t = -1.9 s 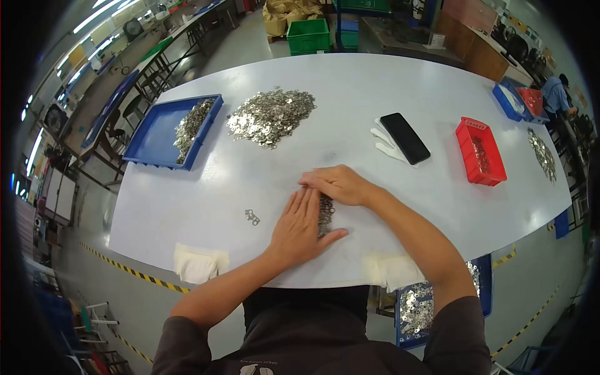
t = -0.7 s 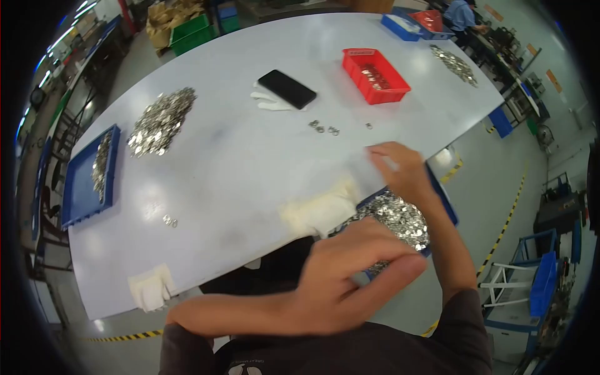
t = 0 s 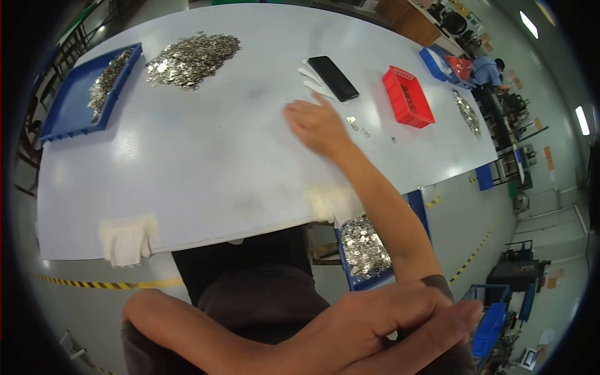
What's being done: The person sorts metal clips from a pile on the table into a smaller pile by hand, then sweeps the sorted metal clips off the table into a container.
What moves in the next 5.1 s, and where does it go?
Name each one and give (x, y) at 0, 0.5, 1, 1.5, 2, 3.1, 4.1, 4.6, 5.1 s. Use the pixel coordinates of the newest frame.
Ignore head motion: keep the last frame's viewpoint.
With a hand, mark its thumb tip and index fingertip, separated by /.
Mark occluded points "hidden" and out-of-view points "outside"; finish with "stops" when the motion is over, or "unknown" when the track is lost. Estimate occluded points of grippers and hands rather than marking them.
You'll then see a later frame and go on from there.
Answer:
small batch of metal clips: hidden hidden hidden hidden hidden hidden (208, 143) (208, 143) (200, 134)
left hand: (472, 325)/(459, 345) (411, 373)/(414, 356) (165, 120)/(152, 101) (174, 63)/(150, 54) (185, 61)/(162, 56) (218, 113)/(198, 89) (173, 114)/(170, 99) (187, 148)/(187, 137) (188, 144)/(186, 138)
right hand: (290, 120)/(286, 112) (408, 163)/(408, 155) (353, 169)/(350, 154) (242, 53)/(247, 43) (221, 55)/(226, 47) (222, 100)/(222, 95) (242, 107)/(243, 96) (223, 131)/(219, 125) (220, 144)/(219, 139)

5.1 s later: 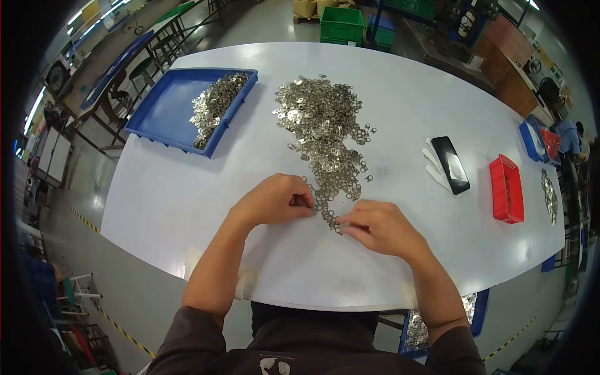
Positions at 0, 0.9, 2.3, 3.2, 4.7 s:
small batch of metal clips: (331, 220) (347, 233) stops
left hand: (310, 215)/(308, 207) (336, 205)/(333, 209) (311, 217)/(312, 210) (300, 209)/(301, 201) (309, 213)/(312, 203)
right hand: (344, 228)/(343, 221) (353, 199)/(349, 195) (359, 209)/(357, 205) (343, 226)/(340, 221) (348, 212)/(345, 204)

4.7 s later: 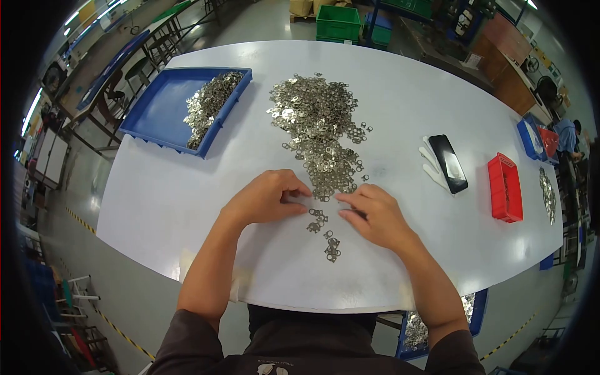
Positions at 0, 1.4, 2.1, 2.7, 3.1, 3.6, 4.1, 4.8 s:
left hand: (304, 214)/(307, 203) (306, 212)/(309, 201) (316, 216)/(317, 210) (319, 197)/(321, 185) (312, 213)/(314, 206) (316, 203)/(314, 193) (315, 222)/(318, 210) (312, 193)/(310, 186)
right hand: (344, 213)/(341, 205) (355, 210)/(353, 206) (341, 217)/(341, 213) (346, 201)/(351, 195) (352, 200)/(355, 196) (343, 213)/(344, 209) (352, 221)/(350, 217) (338, 212)/(340, 208)

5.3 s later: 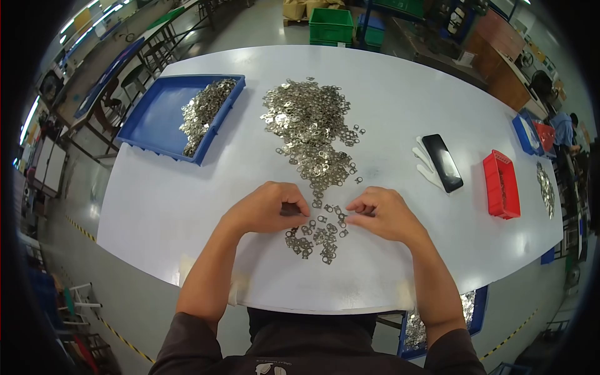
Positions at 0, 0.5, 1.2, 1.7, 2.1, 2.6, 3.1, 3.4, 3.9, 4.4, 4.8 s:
left hand: (303, 224)/(304, 218) (314, 226)/(315, 220) (306, 233)/(310, 222) (300, 221)/(301, 210) (304, 221)/(308, 213) (312, 221)/(318, 209) (304, 213)/(307, 203) (305, 214)/(310, 203) (306, 230)/(310, 223) (298, 219)/(302, 211) (303, 228)/(308, 221)
right hand: (351, 217)/(351, 211) (346, 215)/(345, 210) (340, 208)/(337, 198) (347, 210)/(344, 201) (342, 227)/(339, 222) (351, 208)/(349, 203) (351, 197)/(350, 188) (342, 207)/(337, 197) (338, 204)/(333, 193) (334, 211)/(326, 203) (337, 224)/(326, 224)

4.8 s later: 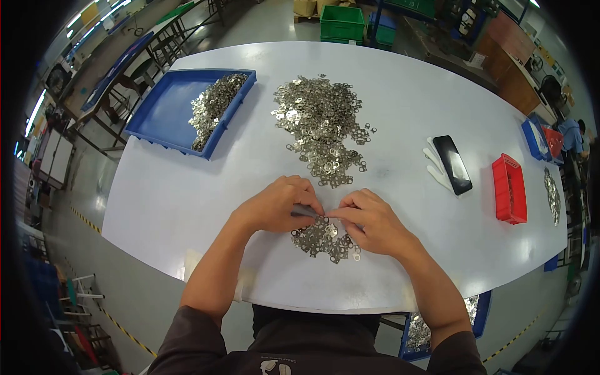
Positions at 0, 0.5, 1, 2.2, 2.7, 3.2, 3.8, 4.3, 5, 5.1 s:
left hand: (312, 226)/(317, 219) (309, 232)/(314, 221) (299, 214)/(303, 210) (299, 198)/(299, 193) (316, 201)/(324, 185) (305, 213)/(309, 203) (301, 215)/(304, 208) (306, 219)/(306, 213) (308, 225)/(313, 212) (309, 217)/(314, 203)
right hand: (346, 223)/(335, 223) (353, 208)/(344, 201) (340, 223)/(333, 216) (362, 192)/(359, 180) (368, 183)/(369, 162) (355, 208)/(353, 200) (335, 216)/(333, 205) (337, 224)/(334, 214) stops

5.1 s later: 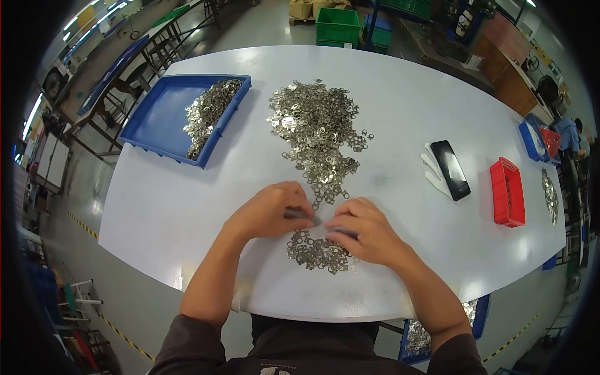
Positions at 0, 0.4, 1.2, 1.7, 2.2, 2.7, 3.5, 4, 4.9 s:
left hand: (306, 227)/(311, 212) (304, 219)/(305, 209) (315, 217)/(318, 199) (318, 215)/(317, 201) (305, 216)/(305, 208) (291, 201)/(296, 195) (306, 199)/(313, 185) (304, 209)/(311, 194) (316, 213)/(321, 194)
right hand: (331, 235)/(329, 224) (339, 226)/(340, 218) (345, 218)/(343, 208) (348, 208)/(349, 198) (345, 218)/(344, 207) (353, 205)/(348, 195) (346, 205)/(342, 188) (351, 205)/(348, 190) (344, 212)/(340, 195)

